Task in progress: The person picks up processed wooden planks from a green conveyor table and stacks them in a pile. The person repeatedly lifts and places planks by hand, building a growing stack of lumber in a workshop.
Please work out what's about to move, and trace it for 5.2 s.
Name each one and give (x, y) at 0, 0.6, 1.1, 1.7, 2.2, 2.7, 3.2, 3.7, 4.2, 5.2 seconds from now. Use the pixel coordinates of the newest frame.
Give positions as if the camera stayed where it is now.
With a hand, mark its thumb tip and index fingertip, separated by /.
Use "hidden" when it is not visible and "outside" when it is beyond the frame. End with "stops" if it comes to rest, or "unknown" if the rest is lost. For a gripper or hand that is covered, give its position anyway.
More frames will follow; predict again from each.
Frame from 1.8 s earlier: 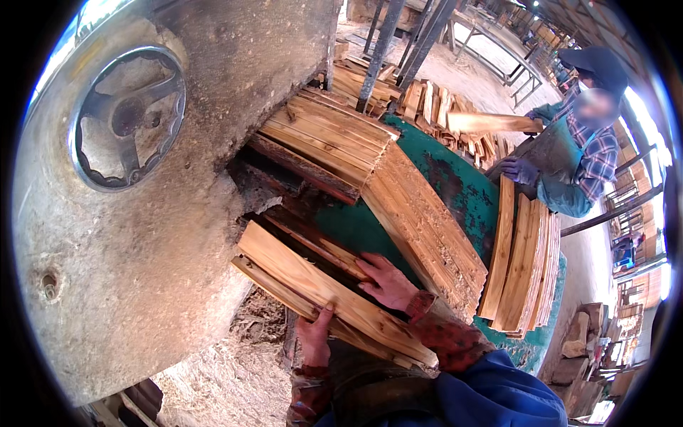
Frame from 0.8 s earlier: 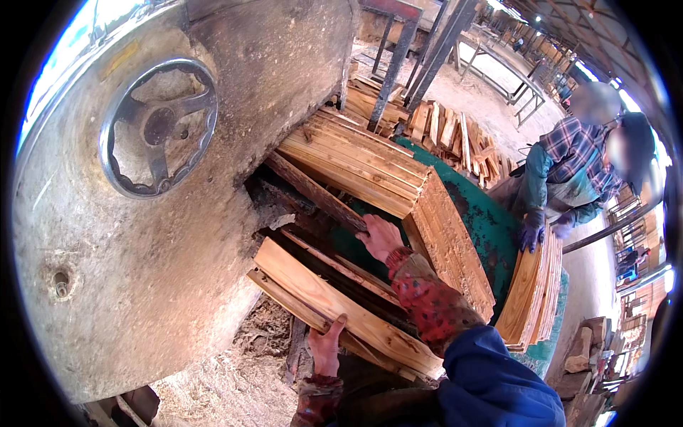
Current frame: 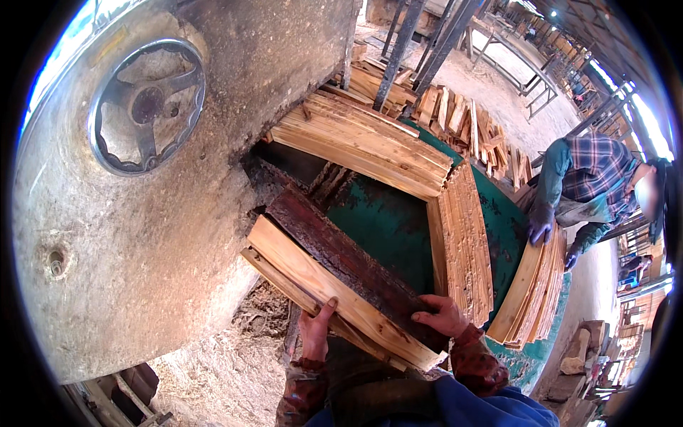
dark bark slab: (352, 267) (334, 262) (324, 258) (326, 258) (349, 268) (330, 259) (324, 263) (327, 258) (327, 258) hidden
bark slab with red mark: hidden hidden (284, 148) (284, 148) (284, 148) (284, 148) (284, 148) (287, 172) (312, 199) (344, 289)
right hand: (413, 317)/(414, 301) (385, 319)/(389, 285) (385, 318)/(384, 284) (371, 292)/(373, 271) (408, 195)/(412, 187) (333, 207)/(334, 176) (339, 218)/(337, 187) (331, 209)/(329, 200) (375, 234)/(370, 221) (417, 323)/(414, 315)

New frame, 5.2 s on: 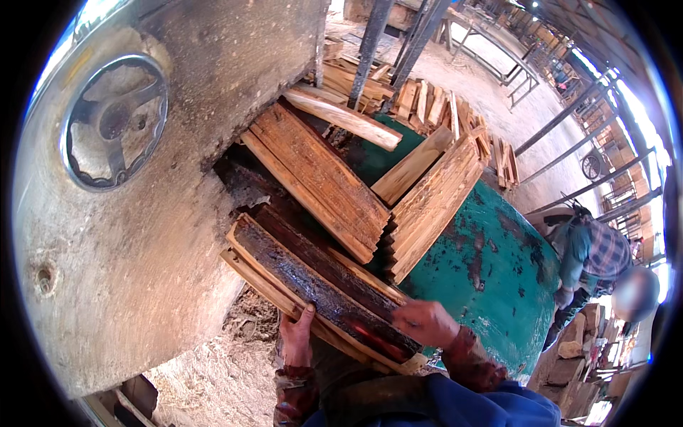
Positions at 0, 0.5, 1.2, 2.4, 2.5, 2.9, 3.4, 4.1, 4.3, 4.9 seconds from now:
bark slab with red mark: (320, 291) (318, 291) (319, 289) (306, 284) (305, 284) (307, 282) (311, 288) (309, 285) (309, 285) (320, 287)
narrow bark-edged slab: (344, 117) (344, 117) (350, 133) (323, 258) (320, 256) (320, 255) (320, 253) (321, 254) (329, 260) (321, 253)
long pale slab with bark back: hidden hidden hidden (270, 157) (270, 157) (270, 157) (270, 157) (267, 183) (285, 195) (327, 233)
left hand: (307, 308)/(300, 300) (311, 307)/(298, 298) (314, 308)/(300, 298) (314, 306)/(302, 298) (313, 307)/(302, 299) (312, 308)/(305, 301) (318, 310)/(313, 304) (323, 310)/(313, 303) (320, 311)/(312, 303) (314, 311)/(308, 303)
right hand: (400, 322)/(397, 314) (358, 174)/(364, 177) (385, 181)/(393, 183) (362, 324)/(366, 294) (361, 325)/(365, 295) (359, 325)/(364, 293) (354, 282)/(358, 259) (313, 211)/(319, 201) (352, 234)/(355, 225) (394, 307)/(393, 289)

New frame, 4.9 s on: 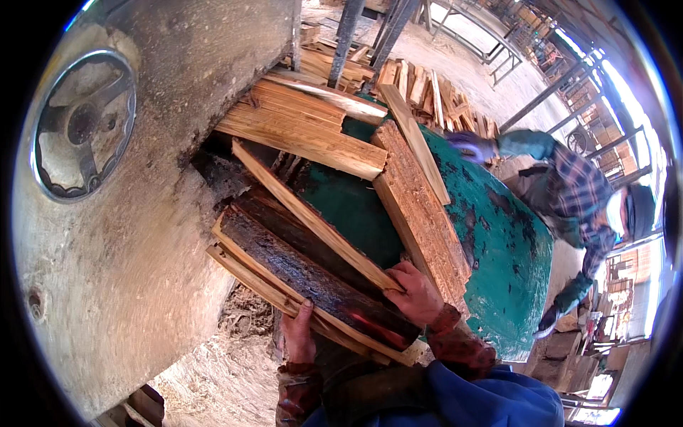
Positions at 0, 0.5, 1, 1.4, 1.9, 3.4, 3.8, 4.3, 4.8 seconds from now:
bundle of wooden planks and bark slabs: (315, 283) (316, 280) (314, 282) (319, 278) (323, 286) (310, 282) (293, 274) (312, 278) (313, 286)
bark slab with red mark: (312, 278) (312, 280) (312, 285) (307, 286) (303, 291) (310, 277) (291, 258) (316, 273) (314, 279)
narrow bark-edged slab: (309, 241) (315, 245) (321, 255) hidden hidden hidden hidden hidden hidden
long pale slab with bark back: (315, 221) (317, 217) (325, 229) (343, 237) (366, 245) hidden hidden hidden hidden
short orange slab with bark patches: hidden hidden hidden hidden (219, 151) (219, 151) (221, 151) (259, 168) (335, 235)
left hand: (308, 303)/(301, 294) (304, 303)/(297, 295) (302, 304)/(298, 296) (297, 305)/(294, 297) (289, 305)/(288, 296) (316, 303)/(307, 297) (321, 301)/(311, 297) (318, 302)/(308, 295) (312, 301)/(305, 296)
right hand: (389, 292)/(388, 273) (382, 280)/(380, 259) (400, 277)/(397, 258) (372, 299)/(374, 278) (373, 305)/(374, 288) (244, 185)/(245, 171) (237, 166)/(228, 148) (318, 193)/(313, 178) (407, 283)/(398, 267)

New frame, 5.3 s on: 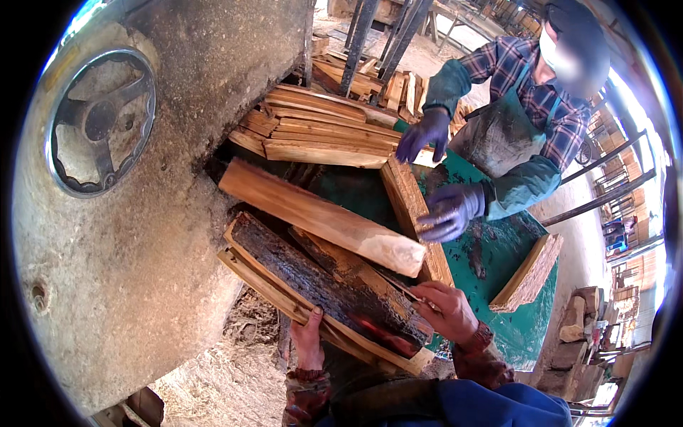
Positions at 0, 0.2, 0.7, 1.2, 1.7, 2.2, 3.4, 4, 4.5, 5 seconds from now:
bundle of wooden planks and bark slabs: (324, 292) (322, 294) (325, 291) (324, 292) (328, 290) (324, 292) (314, 333) (344, 337) (409, 425) outside
bark slab with red mark: (322, 286) (320, 287) (321, 287) (320, 288) (319, 288) (321, 285) (302, 334) (312, 337) (386, 423) outside
short orange slab with bark patches: (357, 278) (348, 269) (355, 265) (354, 265) (354, 268) (350, 278) (336, 339) (354, 363) outside outside
thin flat slab with bark back: (322, 218) (320, 215) (328, 207) (337, 215) (344, 236) (351, 229) (339, 291) (348, 291) (418, 363) outside
left hand: (317, 309)/(310, 304) (316, 308)/(309, 303) (319, 308)/(310, 300) (317, 310)/(309, 302) (314, 310)/(307, 303) (312, 317)/(313, 308) (286, 357)/(293, 339) (286, 356)/(294, 332) (328, 407)/(346, 395) outside
right hand: (418, 308)/(415, 292) (385, 269)/(387, 242) (373, 242)/(377, 211) (395, 258)/(401, 240) (382, 274)/(389, 259) (376, 283)/(381, 262) (346, 366)/(344, 332) (373, 408)/(388, 355) outside unknown

